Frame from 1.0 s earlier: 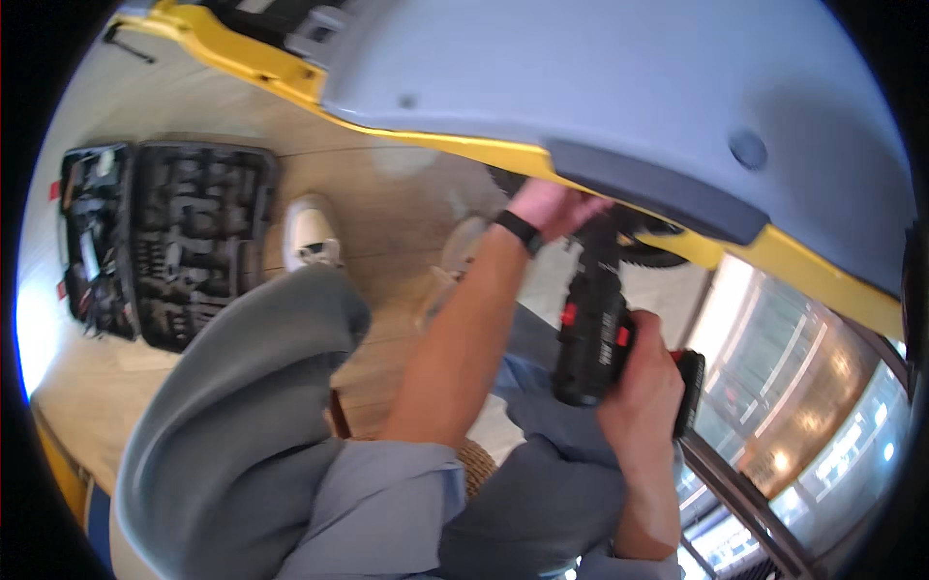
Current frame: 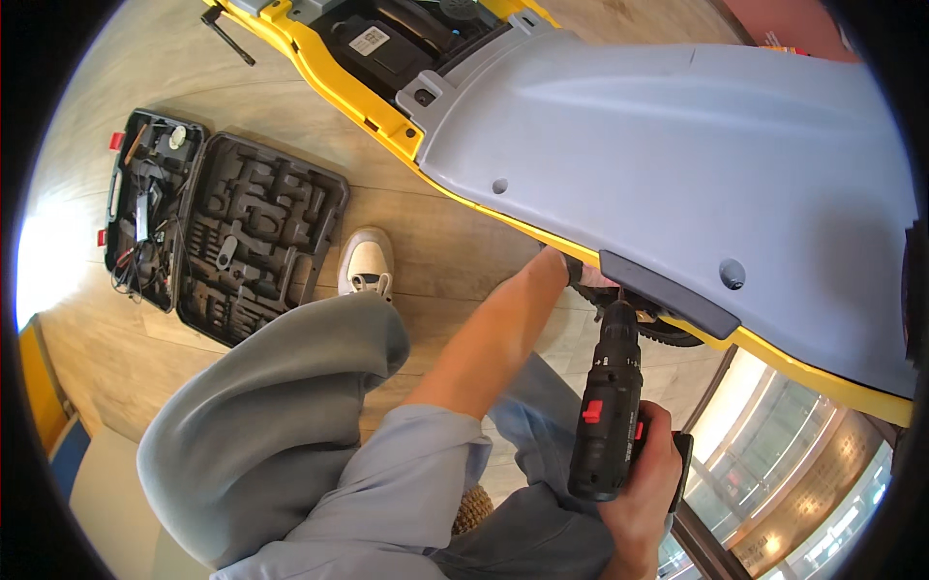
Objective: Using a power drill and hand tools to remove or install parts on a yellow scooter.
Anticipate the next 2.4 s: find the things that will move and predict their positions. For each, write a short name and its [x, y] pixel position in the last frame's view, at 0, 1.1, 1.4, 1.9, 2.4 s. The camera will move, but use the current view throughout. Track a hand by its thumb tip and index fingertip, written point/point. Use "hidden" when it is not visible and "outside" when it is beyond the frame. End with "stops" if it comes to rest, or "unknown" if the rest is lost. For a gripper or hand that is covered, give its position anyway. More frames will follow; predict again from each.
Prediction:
black and red cordless drill: [610, 409] [614, 401] [621, 396] [637, 395] [632, 397]
left hand: [621, 222]/[624, 227] [627, 246]/[630, 251] [623, 245]/[628, 250] [636, 257]/[643, 259] [638, 249]/[640, 254]
right hand: [599, 445]/[638, 410] [591, 439]/[643, 402] [613, 433]/[646, 399] [629, 433]/[657, 401] [623, 436]/[653, 403]

